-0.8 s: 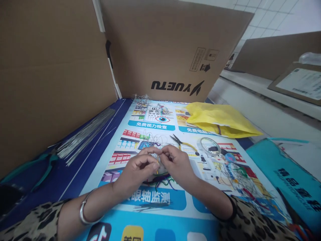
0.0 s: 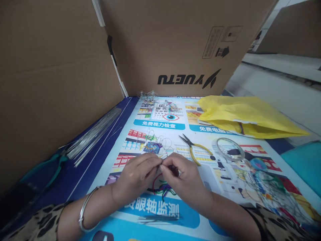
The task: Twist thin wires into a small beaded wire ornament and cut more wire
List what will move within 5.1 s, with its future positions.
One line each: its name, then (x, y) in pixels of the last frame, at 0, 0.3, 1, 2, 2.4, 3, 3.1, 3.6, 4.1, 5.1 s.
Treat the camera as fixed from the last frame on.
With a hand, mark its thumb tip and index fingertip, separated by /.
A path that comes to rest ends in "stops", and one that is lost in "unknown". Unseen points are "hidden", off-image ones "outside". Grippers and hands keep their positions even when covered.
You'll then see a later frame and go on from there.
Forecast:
silver wire ornament with colored wraps: (160, 149) (161, 155) (161, 154) (161, 160) (162, 165) (160, 171) (160, 171) (158, 170) (160, 170) (157, 171)
left hand: (155, 165)/(163, 163) (154, 165)/(161, 166) (155, 166)/(162, 169) (158, 164)/(156, 165) (154, 167)/(160, 171) (153, 168)/(158, 170) (153, 169)/(158, 170) (154, 165)/(160, 168) (159, 168)/(157, 169) (161, 164)/(153, 165)
right hand: (163, 166)/(165, 171) (168, 161)/(163, 159) (166, 167)/(161, 160) (168, 167)/(163, 165) (168, 162)/(161, 157) (163, 165)/(156, 163) (164, 165)/(158, 165) (164, 167)/(159, 159) (169, 162)/(165, 166) (165, 173)/(161, 174)

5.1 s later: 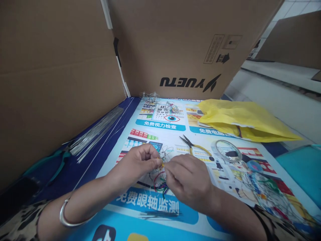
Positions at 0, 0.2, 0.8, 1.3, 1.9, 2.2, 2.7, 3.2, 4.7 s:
silver wire ornament with colored wraps: (160, 167) (160, 166) (160, 165) (160, 168) (160, 168) (157, 163) (159, 156) (160, 165) (164, 157)
left hand: (164, 160)/(156, 162) (164, 162)/(157, 162) (160, 163)/(155, 161) (156, 161)/(158, 165) (158, 163)/(162, 168) (153, 153)/(155, 154) (151, 149)/(149, 156) (158, 155)/(156, 162) (158, 166)/(160, 171)
right hand: (168, 170)/(164, 170) (166, 175)/(161, 173) (167, 169)/(163, 164) (167, 161)/(161, 159) (165, 162)/(161, 167) (171, 160)/(166, 161) (173, 154)/(171, 155) (170, 159)/(167, 160) (168, 165)/(163, 163)

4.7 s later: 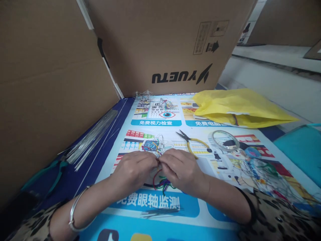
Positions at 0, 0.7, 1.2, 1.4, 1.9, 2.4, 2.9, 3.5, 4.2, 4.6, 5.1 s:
silver wire ornament with colored wraps: (160, 154) (160, 155) (158, 159) (157, 160) (158, 164) (160, 152) (163, 146) (161, 155) stops
bunch of short colored wires: (165, 183) (165, 183) (165, 183) (165, 183) (165, 183) (165, 183) (165, 183) (165, 183) (163, 184) (165, 186) (174, 185)
left hand: (154, 164)/(156, 168) (150, 160)/(155, 165) (151, 165)/(155, 168) (152, 167)/(157, 168) (149, 162)/(155, 166) (149, 152)/(155, 148) (143, 147)/(149, 144) (139, 173)/(144, 183) (159, 216)/(161, 218) (160, 199)/(172, 188) (162, 204)/(172, 197)
right hand: (163, 161)/(158, 160) (164, 160)/(159, 162) (164, 157)/(155, 154) (163, 160)/(153, 156) (164, 160)/(158, 164) (170, 148)/(168, 147) (173, 142)/(172, 138) (170, 176)/(167, 175) (174, 172)/(174, 177) (174, 180)/(174, 185) (187, 161)/(187, 166)

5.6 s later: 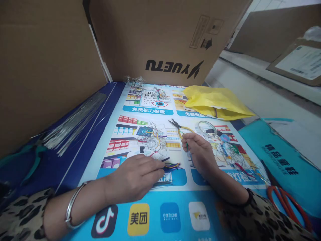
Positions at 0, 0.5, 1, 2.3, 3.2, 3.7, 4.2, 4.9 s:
silver wire ornament with colored wraps: (156, 141) (156, 141) (156, 143) (156, 142) (152, 137) (159, 137) (160, 135) (162, 138)
short green wire: (187, 145) hidden hidden hidden hidden (176, 146) (179, 144) (175, 145)
left hand: (156, 178)/(166, 174) (132, 138)/(138, 141) (138, 143)/(145, 142) (144, 134)/(146, 135) (139, 134)/(142, 135) (141, 133)/(140, 132) (138, 134)/(144, 133) (151, 144)/(157, 141)
right hand: (187, 138)/(183, 137) (176, 147)/(172, 146) (172, 152)/(165, 153) (174, 152)/(167, 152) (159, 146)/(160, 148) (171, 138)/(172, 141) (177, 133)/(177, 137) (174, 134)/(174, 139)

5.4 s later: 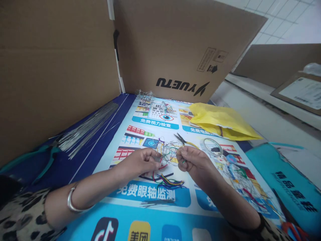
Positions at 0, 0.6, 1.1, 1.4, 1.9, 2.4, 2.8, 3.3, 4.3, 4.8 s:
short green wire: (183, 162) (182, 159) (181, 160) (181, 160) (182, 151) (184, 150) (183, 154) (182, 158) (183, 160) hidden
left hand: (163, 164)/(162, 159) (157, 152)/(156, 161) (158, 152)/(159, 161) (157, 154)/(158, 162) (154, 155)/(153, 166) (154, 155)/(154, 165) (155, 155)/(154, 166) (155, 156)/(156, 166) (154, 158)/(154, 167) (154, 157)/(153, 168)
right hand: (182, 151)/(180, 154) (180, 150)/(180, 154) (182, 152)/(180, 154) (182, 152)/(181, 154) (180, 150)/(179, 151) (181, 153)/(181, 150) (178, 157)/(174, 149) (175, 159)/(170, 153) (174, 160)/(176, 162) (174, 160)/(175, 162)

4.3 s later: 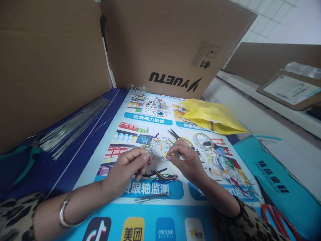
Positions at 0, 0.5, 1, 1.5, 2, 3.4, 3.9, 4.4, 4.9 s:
silver wire ornament with colored wraps: (160, 149) (157, 151) (157, 150) (158, 149) (158, 149) (154, 156) (156, 152) stops
short green wire: (177, 155) hidden hidden hidden hidden (170, 154) (160, 159) (157, 156) (156, 158)
left hand: (148, 154)/(148, 163) (147, 153)/(146, 165) (146, 151)/(147, 159) (145, 150)/(148, 156) (148, 153)/(152, 155) (148, 152)/(149, 154) (150, 154)/(150, 160) (154, 157)/(156, 161) (152, 161)/(156, 158)
right hand: (168, 155)/(169, 157) (168, 156)/(168, 157) (168, 155)/(168, 156) (170, 154)/(167, 156) (169, 154)/(166, 157) (176, 160)/(173, 150) (159, 163)/(157, 164) (161, 158)/(158, 158) (159, 162)/(155, 160)

